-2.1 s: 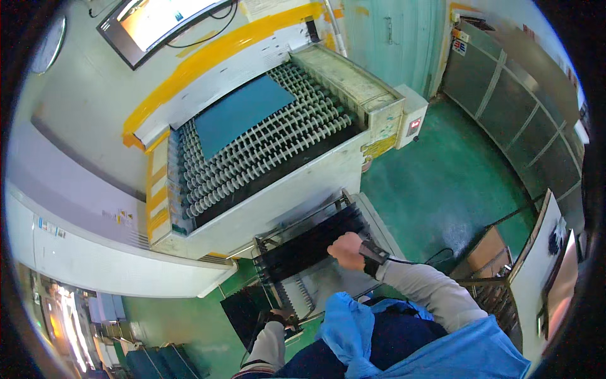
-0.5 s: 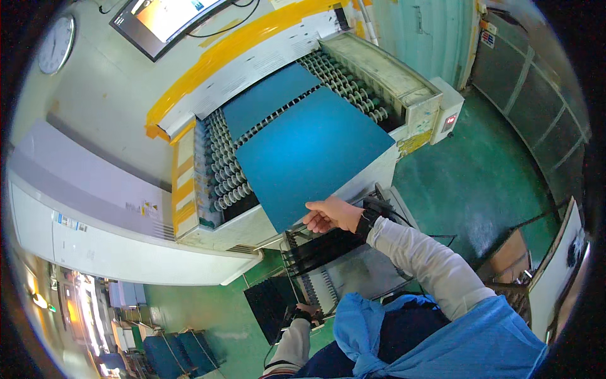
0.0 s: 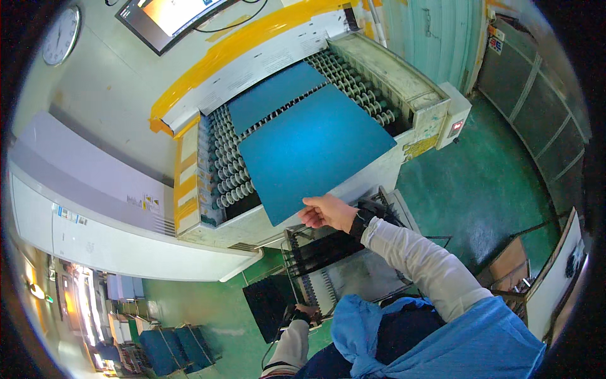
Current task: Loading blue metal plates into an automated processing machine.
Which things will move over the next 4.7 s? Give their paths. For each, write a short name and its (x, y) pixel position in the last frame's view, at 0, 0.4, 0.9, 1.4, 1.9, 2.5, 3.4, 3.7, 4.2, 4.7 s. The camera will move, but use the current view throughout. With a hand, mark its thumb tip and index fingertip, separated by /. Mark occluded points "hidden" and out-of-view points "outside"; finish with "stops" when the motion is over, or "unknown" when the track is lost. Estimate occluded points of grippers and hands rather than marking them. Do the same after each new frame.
blue metal plate: (315, 150) (306, 153) (225, 180) stops
left hand: (318, 311)/(311, 316) (319, 311)/(313, 315) (318, 313)/(309, 315) (316, 311)/(308, 312) (321, 305)/(314, 307) (318, 305)/(313, 306) (313, 287)/(314, 290) (314, 295)/(314, 296) (314, 298)/(315, 299) (309, 292)/(316, 293)
right hand: (302, 201)/(300, 217) (299, 201)/(297, 217) (314, 231)/(320, 239) (357, 261)/(357, 254) (362, 249)/(366, 243) (364, 246)/(368, 241) (368, 241)/(372, 234) (363, 246)/(367, 240) stops

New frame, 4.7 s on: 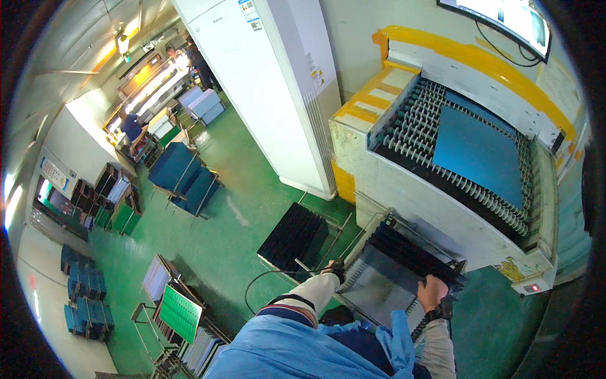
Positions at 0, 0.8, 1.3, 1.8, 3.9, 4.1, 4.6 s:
left hand: (337, 261)/(339, 268) (343, 268)/(340, 270) (342, 264)/(340, 266) (341, 261)/(340, 265) (338, 265)/(336, 268) (338, 266)/(335, 269) (334, 275)/(329, 273)
right hand: (421, 284)/(427, 282) (417, 282)/(421, 281) (415, 280)/(419, 278) (411, 279)/(415, 276) (437, 268)/(424, 277) (435, 264)/(428, 275) (434, 257)/(422, 267)

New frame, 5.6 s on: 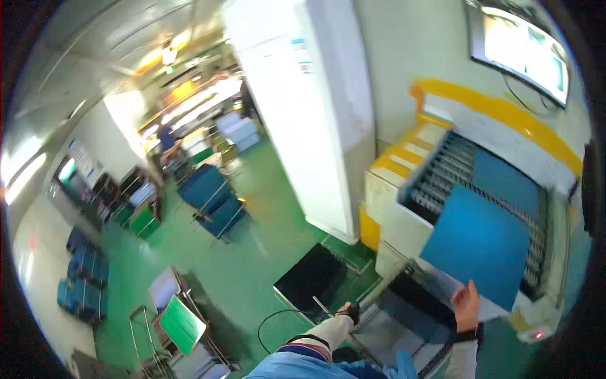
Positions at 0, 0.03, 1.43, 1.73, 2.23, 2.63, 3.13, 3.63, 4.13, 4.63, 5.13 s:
blue metal plate: (478, 244) (478, 246) (475, 237) (475, 235) (478, 232) (479, 232) (479, 230) (481, 227) (481, 224) (494, 213) (494, 213)
left hand: (358, 310)/(353, 311) (358, 309)/(353, 310) (350, 307)/(350, 314) (349, 306)/(349, 310) (353, 310)/(350, 312) (350, 307)/(351, 311) (351, 311)/(350, 312) (349, 308)/(349, 311) (348, 310)/(347, 312) (351, 323)/(343, 315) (345, 321)/(341, 315)
right hand: (472, 283)/(462, 293) (474, 282)/(463, 293) (473, 271)/(465, 280) (475, 267)/(467, 275) (477, 266)/(469, 273) (478, 265)/(470, 272) (477, 263)/(470, 270) (478, 261)/(469, 265) (477, 260)/(469, 257) (478, 257)/(474, 252) (475, 255)/(484, 244)

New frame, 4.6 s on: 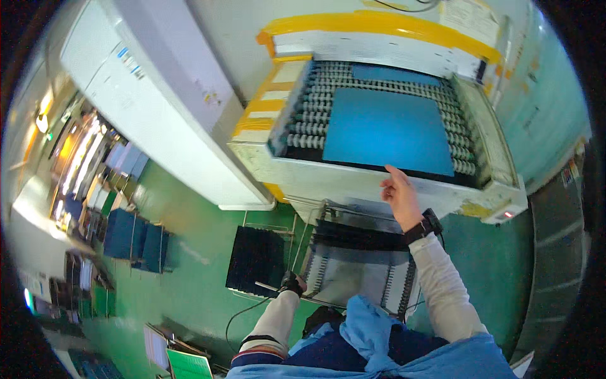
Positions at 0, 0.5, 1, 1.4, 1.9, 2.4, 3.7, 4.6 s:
blue metal plate: hidden hidden hidden hidden hidden hidden (367, 242) (396, 192)
left hand: (307, 284)/(296, 279) (301, 284)/(294, 279) (299, 283)/(291, 276) (298, 284)/(292, 280) (299, 272)/(297, 275) (306, 262)/(307, 264) (306, 258)/(307, 264) (297, 260)/(302, 266)
right hand: (395, 172)/(388, 168) (391, 171)/(396, 156) (385, 181)/(390, 166) (361, 259)/(362, 247) (372, 271)/(368, 254) (380, 244)/(388, 243) (401, 233)/(413, 226) (413, 238)/(408, 240)

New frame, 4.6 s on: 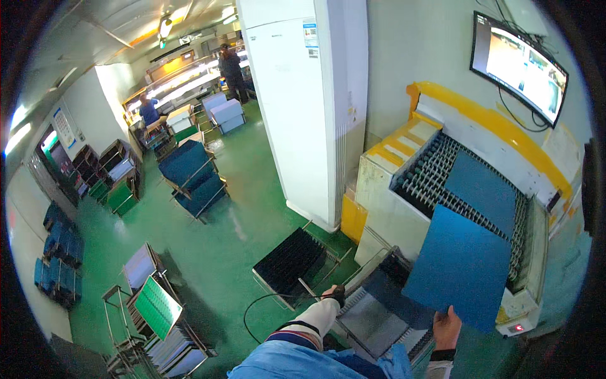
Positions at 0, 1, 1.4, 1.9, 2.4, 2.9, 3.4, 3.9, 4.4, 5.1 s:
blue metal plate: (461, 265) (471, 260) (477, 256) (477, 252) (479, 249) (480, 245) (481, 243) (485, 242) (483, 224) (483, 224)
left hand: (338, 285)/(339, 292) (328, 303)/(322, 297) (329, 306)/(323, 297) (324, 305)/(320, 302) (324, 305)/(321, 302) (326, 305)/(323, 302) (332, 304)/(327, 299) (325, 305)/(321, 300) (335, 305)/(330, 301) (337, 303)/(333, 299)
right hand: (453, 308)/(449, 308) (454, 289)/(448, 292) (459, 282)/(454, 283) (460, 275)/(456, 277) (462, 272)/(458, 275) (464, 267)/(460, 270) (465, 264)/(461, 266) (470, 263)/(466, 267) (416, 295)/(418, 295) (416, 308)/(421, 308)

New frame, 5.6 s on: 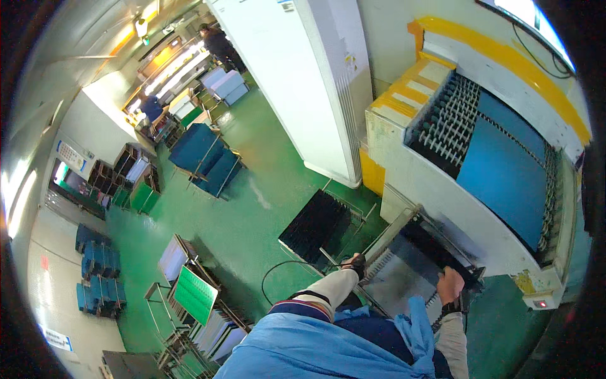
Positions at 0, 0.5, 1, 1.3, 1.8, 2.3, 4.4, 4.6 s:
left hand: (360, 262)/(358, 261) (368, 262)/(367, 263) (361, 257)/(363, 260) (359, 259)/(357, 260) (361, 259)/(356, 260) (361, 260)/(356, 261) (356, 272)/(351, 270) (355, 272)/(351, 270)
right hand: (440, 275)/(445, 274) (444, 275)/(449, 273) (441, 275)/(446, 274) (439, 274)/(444, 272) (441, 273)/(445, 273) (443, 272)/(448, 271) (461, 282)/(455, 278) (465, 273)/(457, 274)

